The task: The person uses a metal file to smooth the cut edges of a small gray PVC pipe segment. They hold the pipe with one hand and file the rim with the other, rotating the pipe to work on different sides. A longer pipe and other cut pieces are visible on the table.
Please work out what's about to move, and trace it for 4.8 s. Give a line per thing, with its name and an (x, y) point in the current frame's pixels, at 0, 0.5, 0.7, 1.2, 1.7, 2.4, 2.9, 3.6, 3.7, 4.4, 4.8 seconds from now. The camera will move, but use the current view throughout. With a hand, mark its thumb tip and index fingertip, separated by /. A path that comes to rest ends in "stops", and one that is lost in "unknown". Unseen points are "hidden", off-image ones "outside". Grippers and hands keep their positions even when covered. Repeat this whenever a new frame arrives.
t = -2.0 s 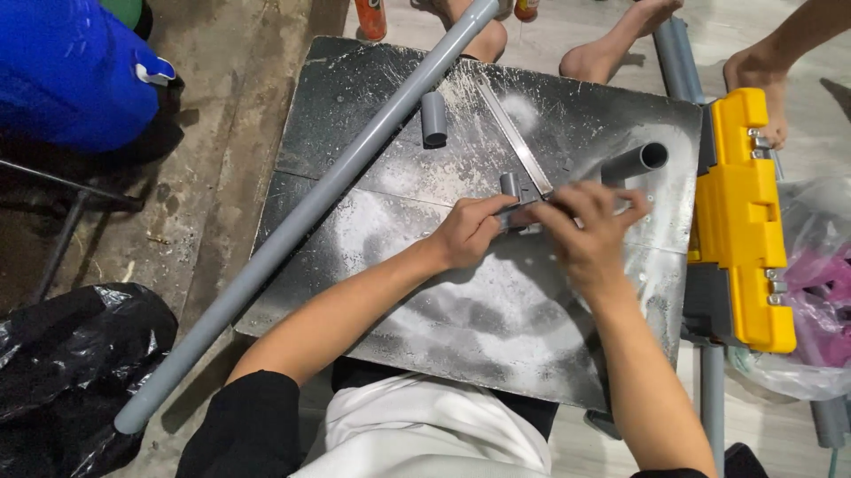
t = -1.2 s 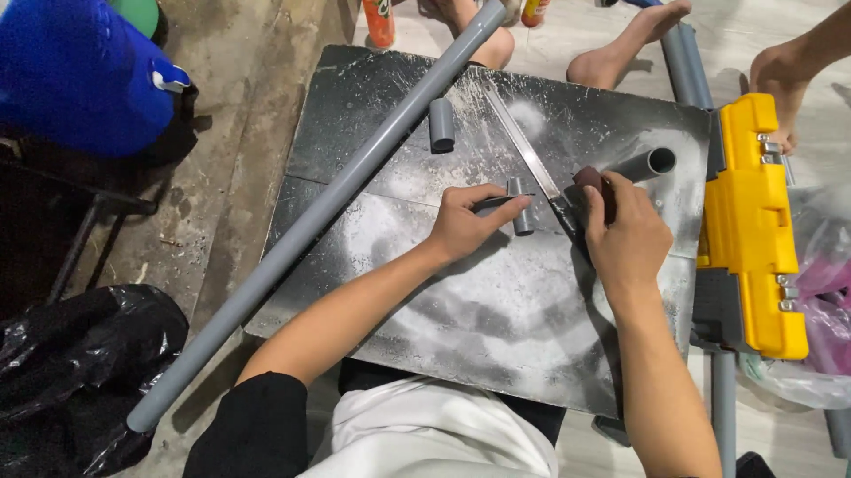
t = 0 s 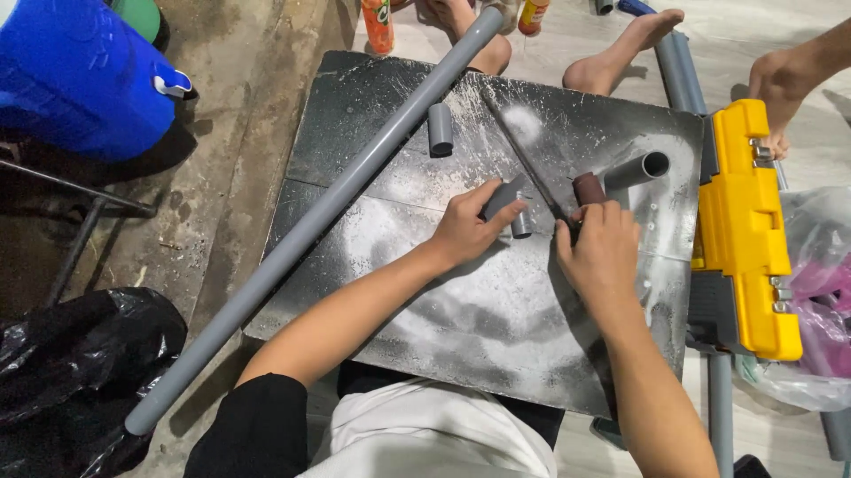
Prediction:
long metal file with black handle: (533, 173) (530, 172) (529, 173) (542, 162) (550, 140) (542, 137) (537, 146) (542, 150) (542, 150) (543, 149) (578, 136)
small gray PVC piece: (500, 200) (501, 196) (500, 197) (505, 191) (515, 196) (519, 201) (516, 203) (519, 205) (519, 203) (522, 205) (516, 195)
left hand: (525, 202)/(513, 199) (502, 195)/(522, 184) (507, 194)/(522, 210) (508, 192)/(524, 194) (511, 196)/(528, 207) (514, 204)/(529, 206) (515, 207)/(529, 196) (521, 206)/(529, 197) (522, 206)/(528, 196) (521, 213)/(528, 198) (514, 201)/(524, 195)
right hand: (558, 223)/(579, 222) (543, 230)/(565, 218) (555, 224)/(572, 218) (572, 205)/(582, 213) (548, 231)/(539, 220) (540, 230)/(529, 222) (525, 234)/(513, 235) (535, 227)/(516, 235) (537, 226)/(517, 234) (539, 226)/(520, 233) (569, 215)/(545, 223)

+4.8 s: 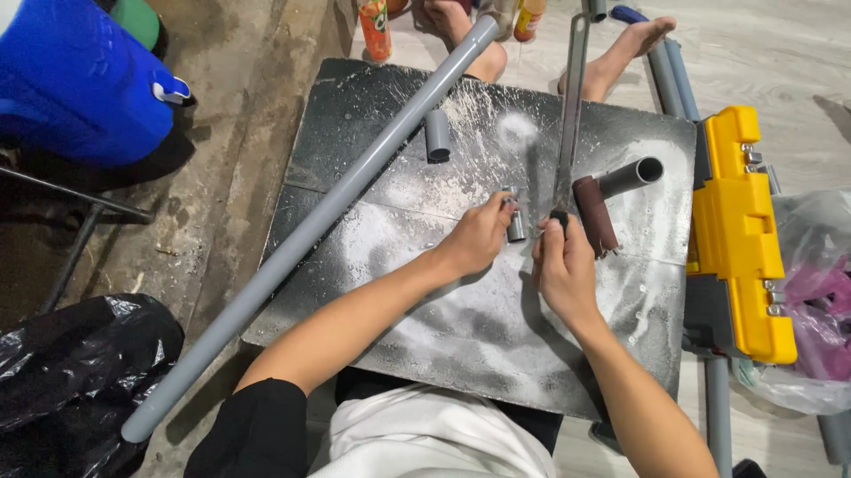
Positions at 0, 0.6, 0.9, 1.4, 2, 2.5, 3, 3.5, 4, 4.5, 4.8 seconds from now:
long metal file with black handle: (568, 143) (523, 157) (521, 159) (518, 165) (518, 166) (521, 161) (516, 164) (519, 164) (563, 149) (517, 165) (512, 166)
small gray PVC piece: (511, 202) (508, 199) (506, 199) (503, 199) (505, 200) (507, 202) (500, 211) (504, 207) (506, 213) (496, 212) (494, 213)
left hand: (508, 207)/(518, 201) (503, 201)/(513, 196) (504, 200)/(514, 199) (504, 202)/(510, 194) (506, 202)/(512, 197) (507, 203)/(515, 218) (488, 184)/(512, 224) (488, 185)/(506, 233) (494, 192)/(506, 234) (479, 187)/(498, 232) (477, 185)/(497, 228)
right hand: (562, 220)/(540, 228) (528, 233)/(511, 241) (526, 234)/(509, 242) (522, 239)/(509, 246) (521, 239)/(508, 248) (527, 235)/(512, 242) (520, 236)/(506, 255) (522, 236)/(507, 254) (550, 224)/(530, 238) (521, 242)/(504, 253) (518, 243)/(501, 255)

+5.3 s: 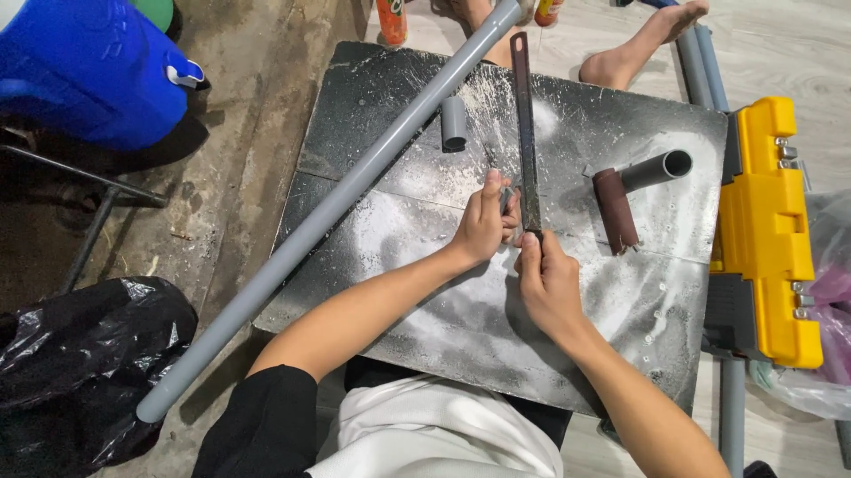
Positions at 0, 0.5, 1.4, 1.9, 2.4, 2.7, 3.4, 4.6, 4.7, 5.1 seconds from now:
long metal file with black handle: (528, 157) (519, 162) (528, 159) (516, 165) (532, 158) (524, 164) (514, 170) (516, 167) (508, 177) (510, 173)
small gray PVC piece: (505, 199) (502, 197) (511, 200) (500, 189) (512, 200) (508, 200) (498, 190) (501, 189) (491, 176) (497, 189)
left hand: (490, 171)/(514, 212) (485, 169)/(511, 209) (498, 175)/(521, 213) (482, 164)/(508, 207) (498, 173)/(518, 222) (495, 172)/(513, 220) (482, 162)/(506, 207) (486, 159)/(509, 205) (477, 147)/(503, 187) (481, 158)/(509, 201)
right hand: (532, 236)/(516, 249) (525, 240)/(509, 252) (515, 235)/(507, 250) (517, 243)/(504, 259) (525, 238)/(512, 253) (520, 242)/(505, 256) (514, 247)/(503, 260) (516, 243)/(504, 259) (510, 253)/(498, 267) (510, 248)/(499, 261)

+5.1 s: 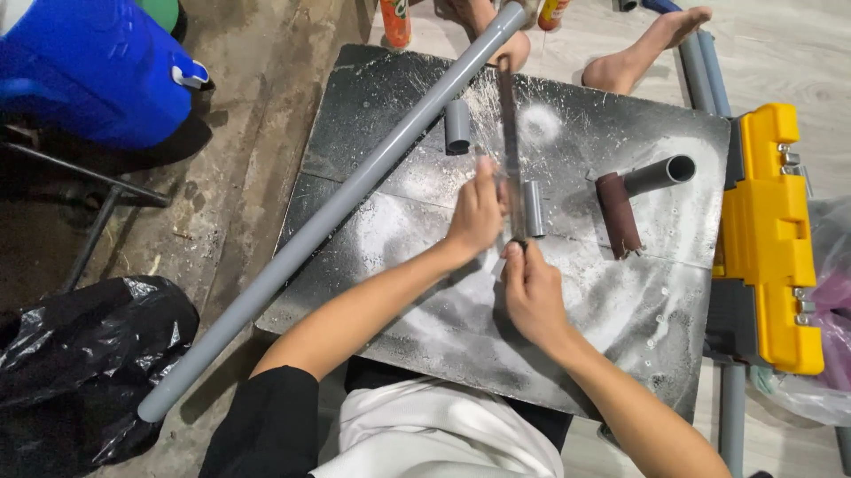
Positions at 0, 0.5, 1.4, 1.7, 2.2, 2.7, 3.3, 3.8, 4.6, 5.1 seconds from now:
long metal file with black handle: (513, 171) (523, 163) (523, 162) (528, 160) (537, 152) (549, 145) (546, 147) (542, 147) (531, 151) (528, 152)
small gray PVC piece: (500, 187) (507, 187) (507, 189) (509, 190) (515, 192) (520, 199) (520, 201) (520, 201) (512, 202) (509, 203)
left hand: (484, 156)/(512, 200) (493, 159)/(511, 210) (492, 162)/(513, 211) (496, 162)/(513, 216) (501, 165)/(516, 220) (505, 173)/(521, 221) (508, 174)/(516, 227) (510, 170)/(518, 226) (516, 177)/(515, 215) (521, 181)/(517, 209)
right hand: (512, 247)/(501, 260) (521, 244)/(508, 258) (522, 244)/(508, 256) (522, 245)/(508, 259) (528, 241)/(511, 256) (536, 232)/(517, 247) (532, 232)/(517, 249) (533, 223)/(519, 247) (529, 228)/(518, 252) (529, 228)/(518, 253)

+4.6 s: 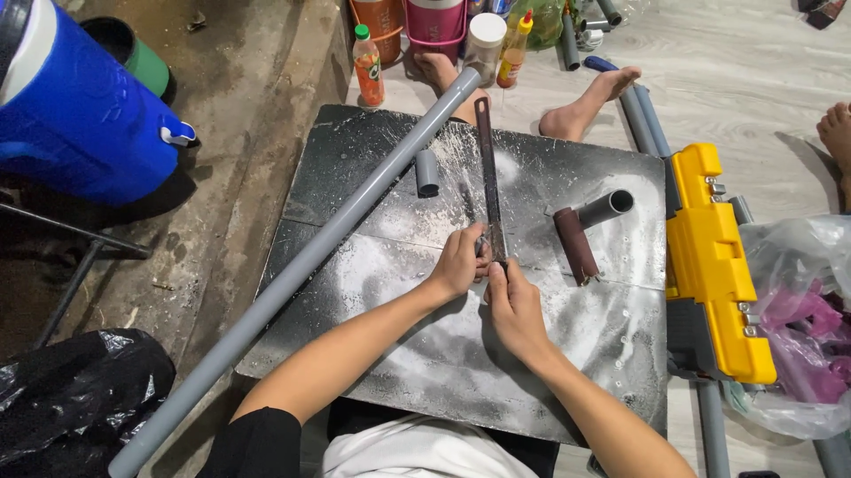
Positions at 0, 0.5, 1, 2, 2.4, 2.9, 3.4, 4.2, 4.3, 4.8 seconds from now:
long metal file with black handle: (492, 199) (489, 200) (492, 201) (488, 205) (484, 212) (489, 207) (473, 215) (483, 208) (479, 217) (488, 208)
small gray PVC piece: (480, 244) (478, 246) (481, 246) (476, 249) (472, 242) (477, 252) (463, 232) (472, 244) (468, 240) (475, 248)
left hand: (482, 223)/(484, 257) (486, 225)/(485, 251) (487, 228)/(484, 253) (482, 231)/(479, 256) (477, 221)/(471, 248) (483, 229)/(481, 257) (464, 211)/(465, 236) (475, 216)/(478, 243) (474, 216)/(479, 244) (481, 224)/(479, 251)
right hand: (496, 268)/(488, 290) (496, 267)/(488, 291) (495, 268)/(482, 293) (489, 276)/(479, 297) (487, 282)/(477, 299) (489, 278)/(478, 295) (479, 283)/(470, 300) (484, 281)/(472, 299) (480, 277)/(471, 296) (491, 276)/(479, 295)

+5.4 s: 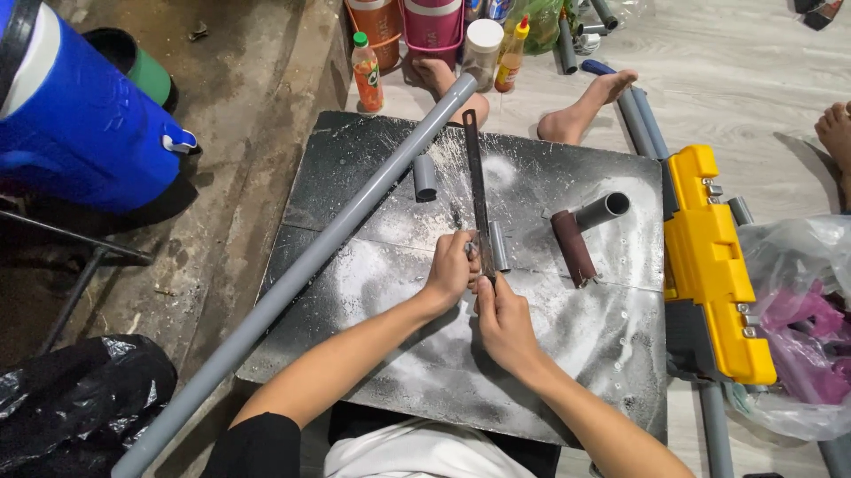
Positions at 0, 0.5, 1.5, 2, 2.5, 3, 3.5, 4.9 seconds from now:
long metal file with black handle: (481, 214) (469, 223) (476, 211) (471, 215) (470, 219) (467, 225) (478, 212) (485, 214)
small gray PVC piece: (469, 248) (455, 228) (466, 247) (460, 240) (458, 238) (454, 232) (469, 249) (474, 250)
left hand: (475, 229)/(475, 255) (455, 213)/(456, 235) (468, 228)/(469, 253) (464, 217)/(467, 241) (460, 218)/(461, 246) (452, 214)/(454, 236) (471, 231)/(475, 252) (477, 224)/(482, 250)

